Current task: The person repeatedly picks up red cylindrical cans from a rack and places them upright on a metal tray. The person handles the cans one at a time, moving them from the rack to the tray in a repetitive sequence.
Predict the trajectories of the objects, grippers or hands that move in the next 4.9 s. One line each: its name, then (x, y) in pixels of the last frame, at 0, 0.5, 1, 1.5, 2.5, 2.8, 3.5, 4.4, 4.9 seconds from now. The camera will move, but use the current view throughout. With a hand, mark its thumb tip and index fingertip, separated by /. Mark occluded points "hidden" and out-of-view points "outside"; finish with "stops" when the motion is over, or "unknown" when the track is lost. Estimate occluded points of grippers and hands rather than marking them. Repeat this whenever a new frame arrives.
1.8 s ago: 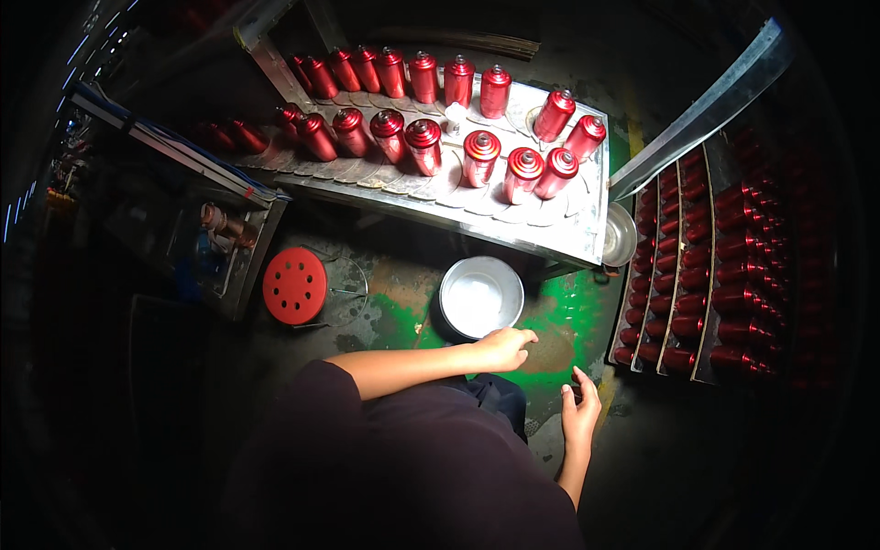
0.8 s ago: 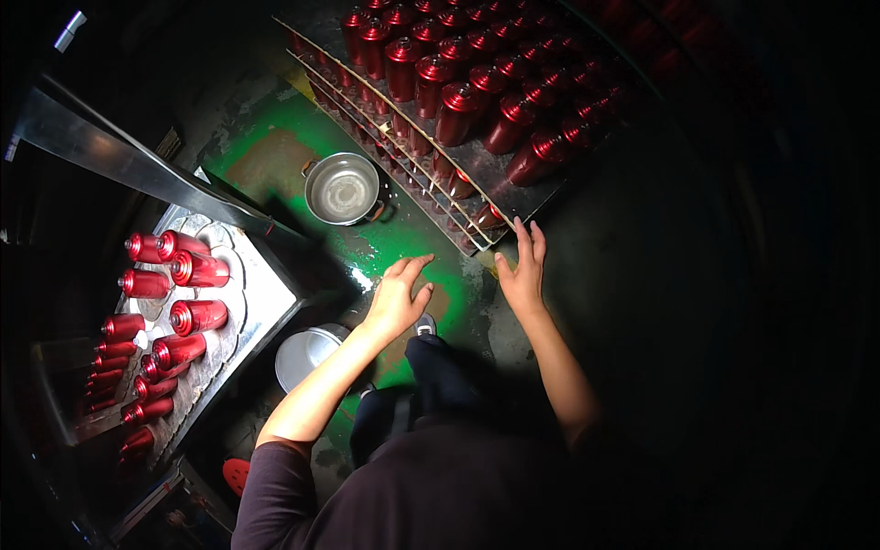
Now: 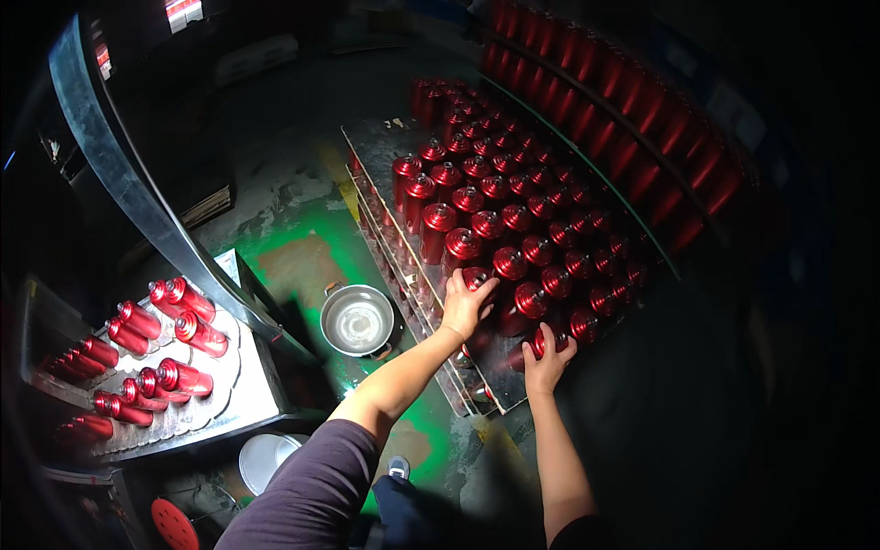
red metal can: (474, 289) (317, 480) (219, 516) (178, 518) (136, 522) (118, 521) (91, 497) (61, 452) (71, 431)
red metal can: (542, 345) (486, 414) (218, 534) (156, 527) (112, 429) (112, 405) (76, 396) stops
red metal can: hidden hidden hidden hidden hidden hidden hidden (83, 434) (114, 415)
left hand: (486, 308)/(494, 280) (319, 489)/(302, 453) (193, 504)/(208, 493) (170, 506)/(187, 503) (124, 524)/(125, 512) (110, 518)/(109, 507) (90, 492)/(83, 484) (69, 441)/(47, 430) (85, 425)/(65, 414)
right hand: (525, 347)/(544, 324) (513, 406)/(535, 376) (263, 490)/(243, 476) (191, 490)/(175, 504) (136, 395)/(125, 372) (154, 379)/(137, 355) (208, 459)/(196, 434) (113, 421)/(87, 398) (132, 413)/(110, 388)

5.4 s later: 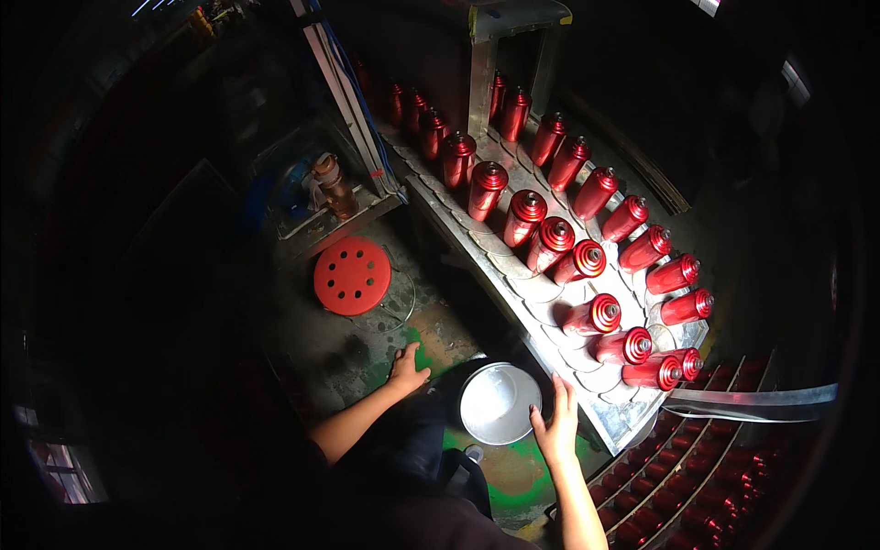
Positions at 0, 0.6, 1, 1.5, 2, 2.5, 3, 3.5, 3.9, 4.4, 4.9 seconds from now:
red metal can: hidden hidden (260, 491) (260, 491) (262, 491) (282, 487) (390, 522) (479, 452) (489, 406) (442, 251) (423, 256)
red metal can: hidden hidden (247, 393) (247, 393) (244, 393) (273, 447) (463, 549) (580, 529) (573, 480) (525, 252) (546, 252)
left hand: (431, 370)/(417, 340) (391, 486)/(374, 476) (333, 509)/(320, 505) (279, 493)/(257, 491) (267, 483)/(254, 486) (279, 492)/(261, 484) (368, 491)/(398, 475) (480, 433)/(510, 441) (468, 368)/(487, 358) (437, 244)/(427, 212) (424, 255)/(417, 220)
right hand: (535, 414)/(558, 379) (444, 502)/(425, 479) (333, 492)/(304, 475) (268, 422)/(242, 410) (244, 397)/(240, 379) (298, 446)/(299, 422) (504, 509)/(477, 493) (576, 484)/(553, 466) (611, 454)/(599, 429) (527, 282)/(549, 250) (556, 295)/(569, 257)

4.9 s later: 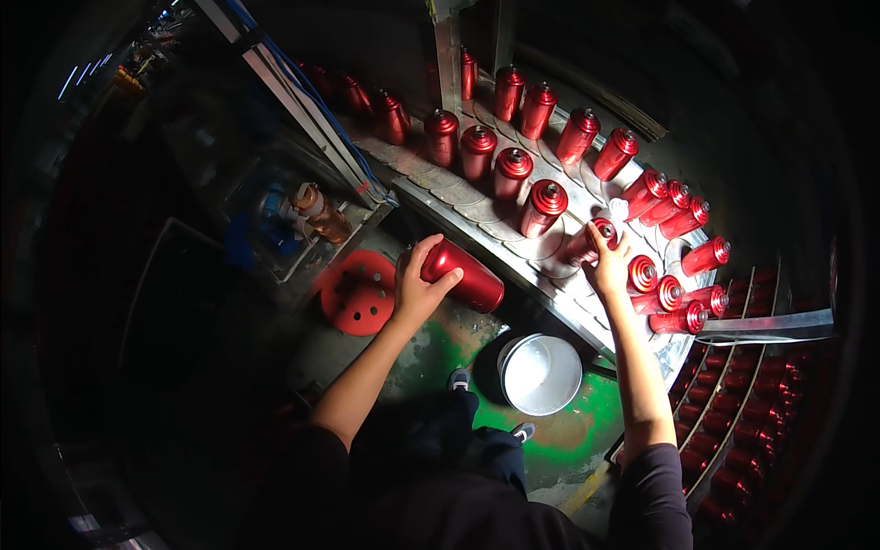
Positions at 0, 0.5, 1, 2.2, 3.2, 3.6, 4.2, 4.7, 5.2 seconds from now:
red metal can: (461, 275) (423, 235) (407, 165) (482, 155) (558, 208) (558, 208) hidden hidden hidden
red metal can: (588, 243) (633, 266) (633, 266) hidden hidden hidden hidden hidden hidden
left hand: (459, 271)/(440, 237) (425, 233)/(410, 197) (417, 170)/(407, 135) (496, 175)/(498, 141) (509, 347)/(512, 314) (481, 449)/(473, 428) (614, 486)/(625, 465) (720, 454)/(742, 444) (738, 440)/(755, 428)
right hand: (587, 264)/(591, 224) (581, 393)/(599, 365) (553, 335)/(570, 298) (525, 193)/(523, 166) (602, 305)/(617, 267) (627, 474)/(646, 459) (646, 522)/(662, 517) (711, 477)/(731, 474) (724, 467)/(736, 466)

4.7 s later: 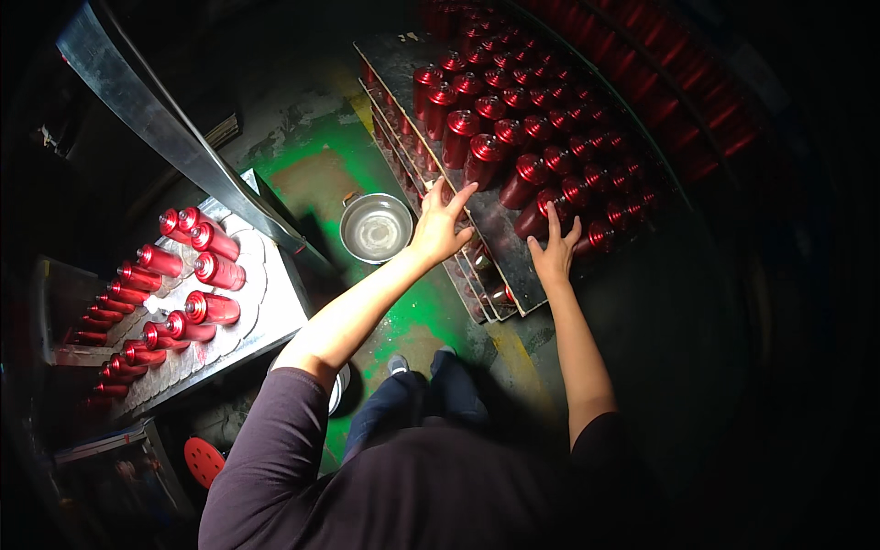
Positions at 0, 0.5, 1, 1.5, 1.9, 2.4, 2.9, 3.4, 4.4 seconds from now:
red metal can: (481, 162) (493, 149) (478, 191) (323, 387) (249, 422) (246, 422) (208, 425) (147, 420) (126, 366)
red metal can: (540, 214) (552, 213) (557, 230) (416, 306) (295, 366) (273, 362) (220, 377) (141, 356) (169, 319)
left hand: (468, 233)/(474, 185) (513, 164)/(511, 128) (500, 202)/(487, 165) (268, 401)/(276, 377) (219, 441)/(237, 421) (216, 443)/(227, 425) (167, 463)/(168, 452) (120, 435)/(109, 434) (117, 371)/(99, 362)
right hand: (531, 240)/(551, 203) (542, 204)/(557, 179) (561, 222)/(572, 198) (417, 276)/(395, 263) (258, 395)/(246, 414) (238, 389)/(227, 406) (175, 373)/(178, 360) (125, 371)/(112, 356) (233, 399)/(217, 371)

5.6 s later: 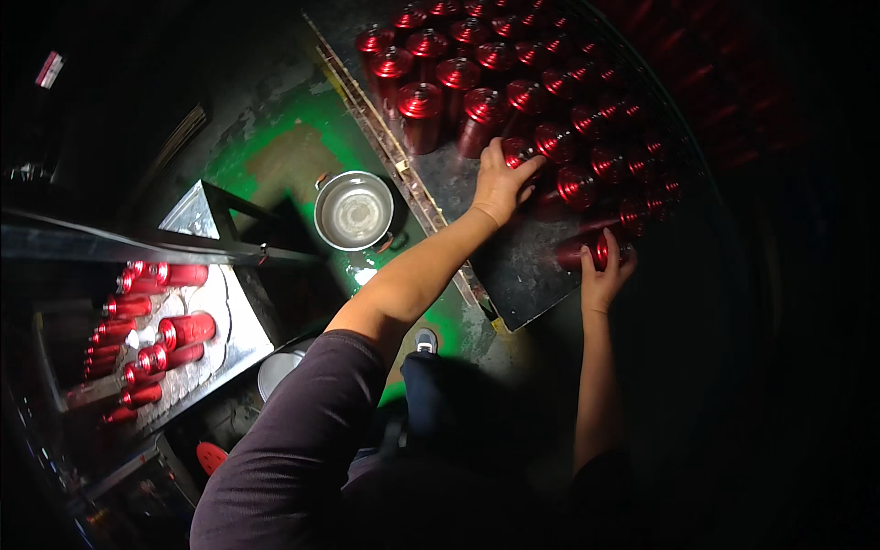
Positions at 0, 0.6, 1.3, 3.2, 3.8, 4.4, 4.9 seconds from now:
red metal can: (512, 159) (269, 445) (205, 458) hidden hidden hidden hidden
red metal can: (588, 252) (345, 399) (219, 443) hidden hidden hidden hidden
red metal can: hidden hidden hidden hidden (424, 111) (420, 119) (277, 436)
red metal can: hidden hidden hidden hidden (561, 204) (578, 207) (383, 376)
left hand: (526, 189)/(541, 157) (238, 443)/(230, 411) (198, 452)/(211, 446) (236, 434)/(226, 416) (442, 155)/(440, 103) (453, 142)/(442, 105) (239, 430)/(248, 408)
right hand: (585, 251)/(608, 232) (359, 357)/(340, 325) (216, 440)/(210, 446) (323, 397)/(324, 371) (557, 204)/(586, 170) (583, 204)/(603, 179) (389, 338)/(368, 316)

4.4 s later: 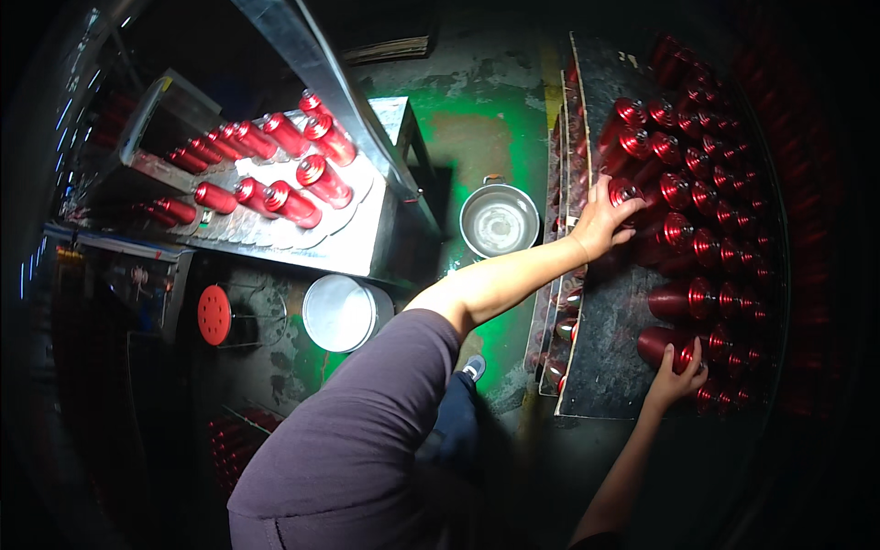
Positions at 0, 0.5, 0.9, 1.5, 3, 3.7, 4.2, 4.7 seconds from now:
red metal can: (616, 201) (311, 342) (251, 321) (218, 318) (184, 204) hidden hidden hidden
red metal can: (670, 349) (459, 365) (306, 299) (256, 228) hidden hidden hidden hidden
left hand: (625, 235)/(639, 203) (283, 311)/(306, 301) (246, 311)/(273, 306) (196, 303)/(213, 296) (187, 201)/(171, 192) (229, 248)/(228, 234) (624, 287)/(658, 251) (662, 262)/(680, 239)
right hand: (674, 350)/(700, 341) (502, 338)/(490, 311) (299, 294)/(269, 315) (255, 214)/(264, 185) (374, 379)/(381, 360) (455, 367)/(481, 342) (676, 376)/(707, 368) (682, 388)/(703, 386)

